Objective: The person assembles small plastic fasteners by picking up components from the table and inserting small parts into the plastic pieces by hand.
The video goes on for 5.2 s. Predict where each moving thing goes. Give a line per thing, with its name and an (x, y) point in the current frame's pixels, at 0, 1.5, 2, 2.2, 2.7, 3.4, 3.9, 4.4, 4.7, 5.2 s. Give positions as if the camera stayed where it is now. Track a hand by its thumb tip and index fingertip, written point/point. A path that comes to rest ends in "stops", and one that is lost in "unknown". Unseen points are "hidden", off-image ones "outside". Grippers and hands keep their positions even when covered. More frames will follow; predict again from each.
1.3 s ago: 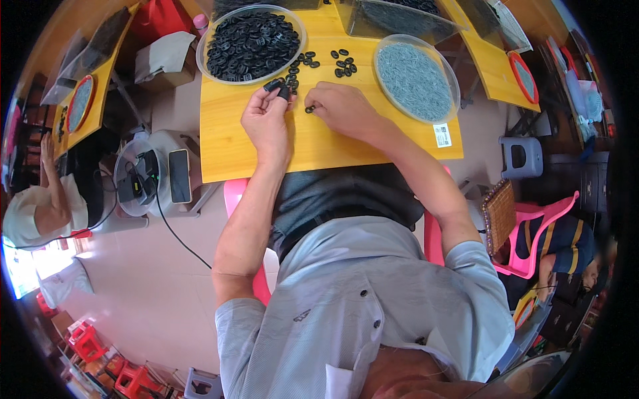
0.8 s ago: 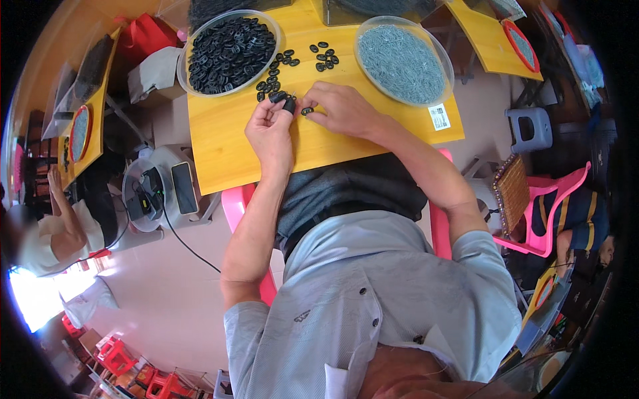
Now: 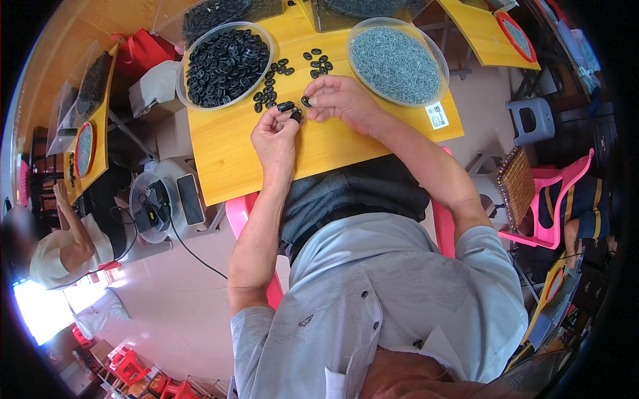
black oval plastic cap: (306, 102) (302, 109) (302, 107) (302, 108) (303, 110) (308, 110) (309, 118) (312, 121) (308, 118) (268, 96)
black oval plastic base: (299, 114) (301, 117) (301, 115) (301, 116) (303, 117) (309, 116) (310, 121) (313, 123) (309, 120) (269, 97)
left hand: (294, 117)/(292, 107) (299, 117)/(293, 110) (298, 118)/(294, 109) (296, 118)/(293, 109) (303, 118)/(298, 110) (304, 121)/(299, 106) (310, 126)/(305, 110) (311, 130)/(305, 122) (306, 127)/(299, 122) (265, 102)/(256, 96)
right hand: (314, 98)/(307, 93) (310, 107)/(307, 106) (310, 107)/(307, 105) (310, 106)/(307, 105) (310, 107)/(306, 105) (315, 105)/(312, 104) (316, 114)/(318, 110) (318, 119)/(320, 114) (314, 115)/(316, 111) (321, 104)/(325, 104)

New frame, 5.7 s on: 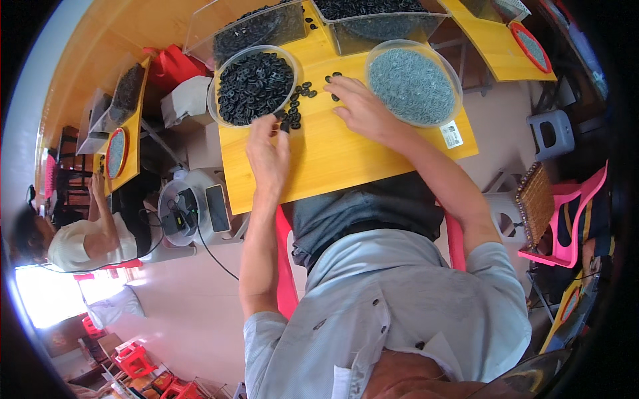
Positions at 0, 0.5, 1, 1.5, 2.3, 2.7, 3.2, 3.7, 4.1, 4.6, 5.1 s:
black oval plastic base: hidden hidden (318, 126) (318, 126) (314, 133) (324, 130) (326, 151) (328, 148) (327, 144) (322, 142) (330, 143)
left hand: (281, 133)/(273, 118) (317, 155)/(302, 129) (317, 154)/(303, 130) (313, 151)/(306, 128) (309, 151)/(307, 133) (308, 145)/(303, 135) (322, 150)/(324, 144) (322, 149)/(321, 138) (320, 146)/(322, 135) (317, 143)/(319, 134) (324, 147)/(326, 136)
right hand: (336, 111)/(331, 90) (327, 137)/(325, 101) (335, 123)/(327, 117) (328, 120)/(321, 115) (325, 132)/(324, 124) (330, 134)/(328, 127) (337, 151)/(338, 145) (341, 138)/(341, 137) (406, 100)/(401, 96) (406, 93)/(403, 92) (345, 132)/(341, 129)

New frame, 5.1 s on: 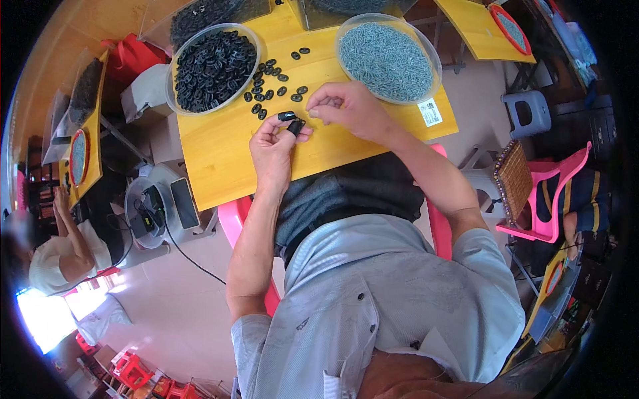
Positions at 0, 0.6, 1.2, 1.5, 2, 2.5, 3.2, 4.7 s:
black oval plastic base: (301, 124) (301, 124) (304, 122) (302, 121) (303, 122) (250, 114) (284, 120) (293, 123)
black oval plastic cap: hidden hidden hidden hidden hidden (279, 117) (307, 112) (295, 116)
left hand: (293, 128)/(295, 117) (295, 128)/(297, 117) (300, 127)/(300, 120) (298, 127)/(298, 119) (299, 128)/(299, 119) (245, 119)/(242, 111) (278, 124)/(279, 115) (288, 127)/(288, 118)
right hand: (317, 112)/(312, 109) (309, 118)/(307, 116) (314, 115)/(313, 119) (314, 115)/(310, 116) (311, 120)/(310, 119) (296, 107)/(296, 102) (313, 109)/(315, 105) (304, 116)/(300, 112)

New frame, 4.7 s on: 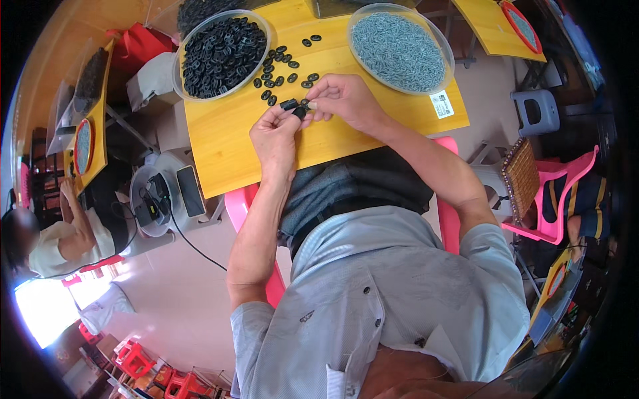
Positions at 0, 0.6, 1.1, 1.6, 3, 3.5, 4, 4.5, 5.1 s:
black oval plastic base: (304, 110) (314, 115) (312, 113) (316, 114) (281, 103) hidden hidden hidden hidden
black oval plastic cap: (306, 103) (313, 112) (311, 111) (315, 112) (281, 101) hidden hidden hidden hidden
left hand: (298, 113)/(298, 105) (313, 121)/(310, 105) (308, 121)/(302, 114) (314, 121)/(308, 113) (271, 109)/(265, 104) (256, 109)/(248, 92) (303, 112)/(276, 83) (300, 119)/(287, 90) (304, 125)/(289, 97)
right hand: (315, 103)/(310, 99) (319, 104)/(320, 101) (315, 106)/(317, 102) (321, 107)/(322, 103) (324, 103)/(324, 102) (323, 114)/(323, 109) (290, 73)/(291, 47) outside (356, 3)/outside

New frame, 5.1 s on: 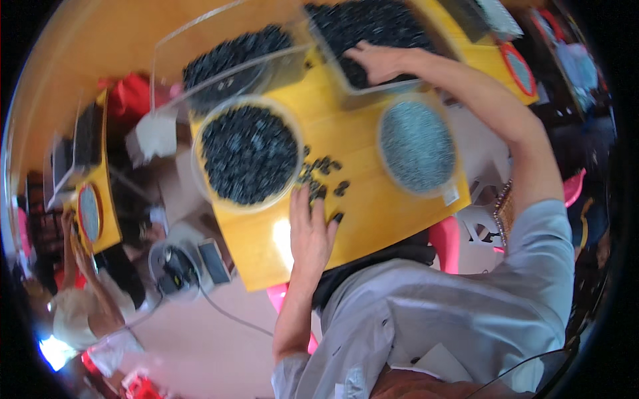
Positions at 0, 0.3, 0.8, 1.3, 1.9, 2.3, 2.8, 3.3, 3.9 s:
handful of black plastic pieces: hidden (366, 67) (389, 25) (328, 140) (316, 191) (329, 190) stops
left hand: (331, 222)/(318, 200) (333, 221)/(321, 198) (338, 215)/(326, 192) (328, 214)/(303, 190) (326, 207)/(298, 188) (315, 209)/(295, 192) (312, 233)/(308, 226) (307, 229)/(302, 222) (306, 229)/(302, 221)
right hand: (372, 80)/(346, 54) (377, 72)/(357, 63) (398, 41)/(392, 33) (338, 151)/(329, 146) (318, 198)/(309, 188) (368, 188)/(364, 167) (364, 208)/(362, 203) (343, 204)/(345, 198) (341, 205)/(343, 199)

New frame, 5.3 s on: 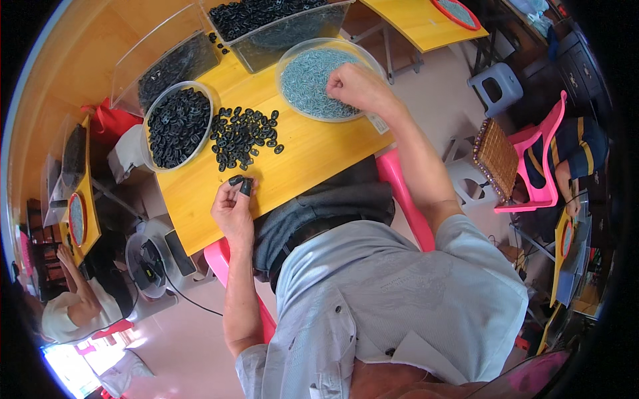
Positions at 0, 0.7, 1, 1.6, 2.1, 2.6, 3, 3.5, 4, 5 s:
black oval plastic base: (251, 183) (257, 175) (266, 173) (268, 174) (270, 173) (258, 172) (260, 171) (259, 166) (263, 160) (262, 161)
black oval plastic cap: hidden hidden hidden hidden hidden (280, 148) (281, 149) (271, 150) (269, 150) (266, 154)
left hand: (245, 184)/(244, 179) (251, 181)/(250, 171) (261, 180)/(259, 169) (264, 181)/(262, 170) (266, 181)/(263, 171) (253, 178)/(250, 170) (255, 177)/(251, 169) (254, 172)/(252, 163) (259, 164)/(258, 158) (259, 167)/(257, 157)
right hand: (331, 92)/(331, 90) (311, 104)/(309, 101) (280, 164)/(279, 163) (278, 167)/(278, 166) (277, 168)/(275, 166) (286, 143)/(281, 138) (287, 147)/(284, 140) (275, 150)/(268, 148) (273, 148)/(269, 146) (272, 153)/(267, 149)

